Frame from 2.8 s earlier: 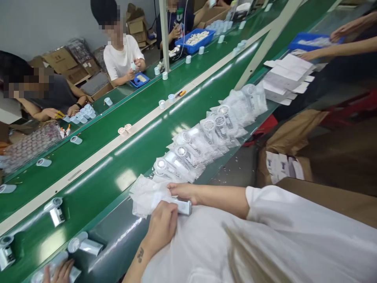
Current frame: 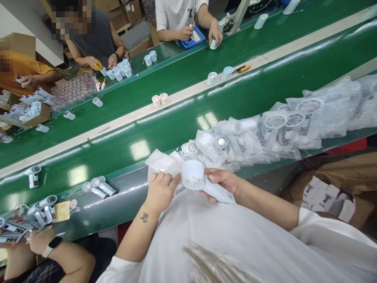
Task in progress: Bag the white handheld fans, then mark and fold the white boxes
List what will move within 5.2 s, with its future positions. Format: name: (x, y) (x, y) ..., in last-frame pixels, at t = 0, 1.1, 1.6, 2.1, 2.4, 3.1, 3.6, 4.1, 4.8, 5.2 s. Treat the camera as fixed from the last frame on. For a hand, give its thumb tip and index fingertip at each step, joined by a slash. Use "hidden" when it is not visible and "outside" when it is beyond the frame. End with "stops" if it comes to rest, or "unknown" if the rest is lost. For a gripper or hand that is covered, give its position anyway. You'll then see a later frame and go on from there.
white handheld fan: (204, 182) (200, 182) (200, 189) (224, 180) (218, 189) (226, 195) (211, 198) (206, 189) stops
bubble wrap bag: (168, 167) (172, 171) (176, 178) (179, 183) (180, 184) (188, 181) (185, 180) (185, 169) (187, 182) (200, 189)
left hand: (172, 182)/(176, 183) (179, 183)/(173, 183) (187, 179)/(182, 178) (197, 182)/(190, 189) (195, 190)/(191, 192) (188, 193)/(187, 199) (192, 188)/(196, 191) (184, 187)/(184, 187) (199, 186)/(198, 190) (219, 217)/(217, 217)
right hand: (207, 178)/(194, 174) (208, 181)/(195, 174) (202, 186)/(191, 181) (227, 181)/(215, 175) (217, 188)/(209, 185) (233, 192)/(220, 184) (218, 201)/(199, 186) (204, 187)/(199, 177) (201, 183)/(205, 184) (209, 173)/(204, 179)

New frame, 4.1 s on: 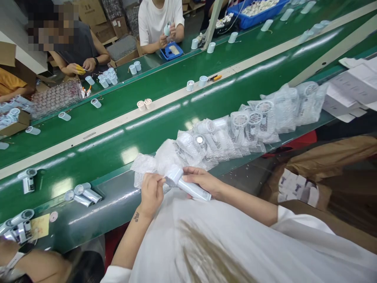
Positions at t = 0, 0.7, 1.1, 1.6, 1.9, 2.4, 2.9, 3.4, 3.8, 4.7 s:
white handheld fan: (186, 183) (187, 185) (184, 183) (184, 169) (165, 166) (163, 165) stops
white handheld fan: (88, 193) (88, 193) (88, 193) (88, 193) (88, 193) (88, 191) (152, 170) (160, 180) (153, 189) (160, 188)
bubble wrap bag: (167, 167) (169, 178) (178, 183) (184, 170) (166, 168) (162, 167) stops
bubble wrap bag: hidden hidden hidden hidden hidden (133, 180) (135, 180) (133, 177) (132, 176) (139, 173)
left hand: (164, 182)/(165, 182) (178, 180)/(178, 184) (191, 202)/(191, 203) (165, 183)/(163, 175) (158, 195)/(159, 186) (98, 189)/(90, 197) (142, 190)/(141, 188) (142, 191)/(139, 183) (137, 185)/(140, 184) (141, 189)/(143, 187)
right hand: (182, 180)/(179, 172) (182, 179)/(186, 179) (186, 167)/(183, 174) (189, 175)/(186, 160) (170, 171)/(164, 165) (163, 175)/(160, 172) (149, 167)/(149, 166) (158, 178)/(155, 177) (152, 188)/(146, 185) (154, 185)/(152, 178)

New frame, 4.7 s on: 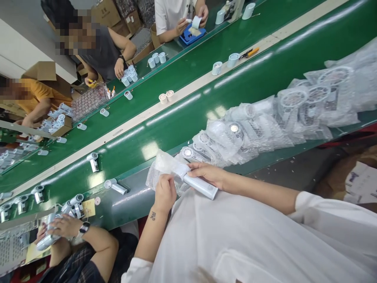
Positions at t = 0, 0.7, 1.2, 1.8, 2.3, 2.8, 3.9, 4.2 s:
white handheld fan: (193, 179) (195, 180) (193, 166) (183, 167) (195, 150) stops
white handheld fan: hidden hidden hidden (142, 177) (140, 176) (166, 169) (178, 164) (178, 179)
bubble wrap bag: (169, 165) (177, 168) (188, 167) (183, 168) (195, 151) stops
bubble wrap bag: hidden hidden hidden hidden (163, 173) hidden (159, 173) (155, 177)
left hand: (172, 181)/(175, 179) (186, 181)/(189, 179) (179, 178)/(180, 178) (210, 192)/(218, 193) (149, 179)/(141, 185) (167, 174)/(167, 179) (154, 171)/(152, 171) (163, 182)/(164, 181)
right hand: (187, 176)/(183, 170) (191, 176)/(193, 173) (203, 174)/(202, 176) (194, 169)/(191, 164) (202, 159)/(197, 149) (173, 166)/(172, 167) (180, 159)/(177, 162) (176, 175)/(174, 177)

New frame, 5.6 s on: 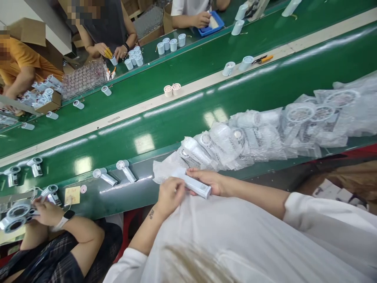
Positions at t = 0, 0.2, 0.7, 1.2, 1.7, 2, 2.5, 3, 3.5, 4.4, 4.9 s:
white handheld fan: (190, 182) (189, 182) (192, 184) (199, 144) stops
white handheld fan: (125, 169) (125, 169) (125, 169) (125, 169) (128, 167) (182, 158) (204, 165) (191, 166) (181, 182) (191, 176) (195, 180)
bubble wrap bag: (171, 168) (171, 169) (194, 184) (198, 146) (200, 149) (200, 146) stops
bubble wrap bag: hidden hidden (174, 163) (174, 163) (174, 163) (174, 163) (158, 159) (155, 163) (154, 164) (159, 163) (163, 172)
left hand: (183, 184)/(187, 184) (183, 181)/(184, 181) (216, 204)/(216, 208) (157, 166)/(157, 167) (137, 167)/(134, 175) (177, 169)/(180, 172) (156, 163)/(158, 163) (151, 171)/(146, 170) (163, 178)/(164, 176) (177, 180)/(179, 179) (181, 185)/(183, 185)
right hand: (184, 174)/(187, 173) (184, 175)/(188, 173) (192, 172)/(190, 174) (199, 151)/(199, 141) (205, 157)/(202, 147) (184, 156)/(180, 158) (204, 161)/(197, 161) (189, 160)/(187, 162) (177, 178)/(174, 171) (181, 172)/(179, 167) (187, 173)/(187, 168)

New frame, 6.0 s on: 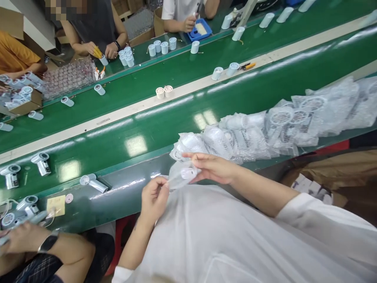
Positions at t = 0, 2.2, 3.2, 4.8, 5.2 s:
white handheld fan: (184, 173) (166, 164) stops
white handheld fan: (93, 182) (180, 223) (200, 240) (244, 230) (236, 219)
bubble wrap bag: (181, 175) (166, 164) stops
bubble wrap bag: hidden hidden (163, 188) (188, 188) (191, 191)
left hand: (168, 182)/(167, 183) (187, 236)/(180, 227) (168, 204)/(166, 196) (193, 190)/(185, 185) (189, 185)/(186, 182)
right hand: (191, 162)/(195, 166) (162, 192)/(173, 195) (183, 201)/(173, 194) (203, 212)/(189, 181) (200, 204)/(193, 176)

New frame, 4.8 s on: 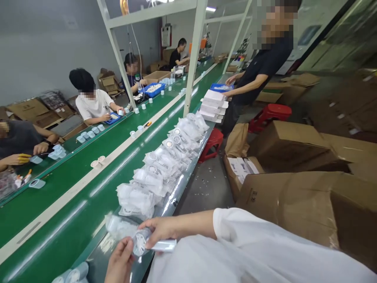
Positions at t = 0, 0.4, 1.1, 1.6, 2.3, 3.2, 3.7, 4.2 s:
white handheld fan: (151, 243) (153, 238) (153, 242) (151, 244) (129, 275) (106, 270) hidden hidden
bubble wrap bag: (131, 242) (140, 243) (131, 238) (129, 242) (123, 260) (109, 272) hidden hidden
left hand: (132, 240)/(131, 241) (134, 238)/(133, 237) (130, 256)/(133, 249) (142, 252)/(139, 250) (121, 279)/(121, 281) (106, 273)/(104, 269) unknown
right hand: (146, 257)/(137, 233) (146, 250)/(142, 225) (142, 241)/(145, 228) (143, 232)/(150, 231) (136, 257)/(143, 252) (135, 278)/outside (188, 220)/(183, 222) (232, 157)/(228, 157)

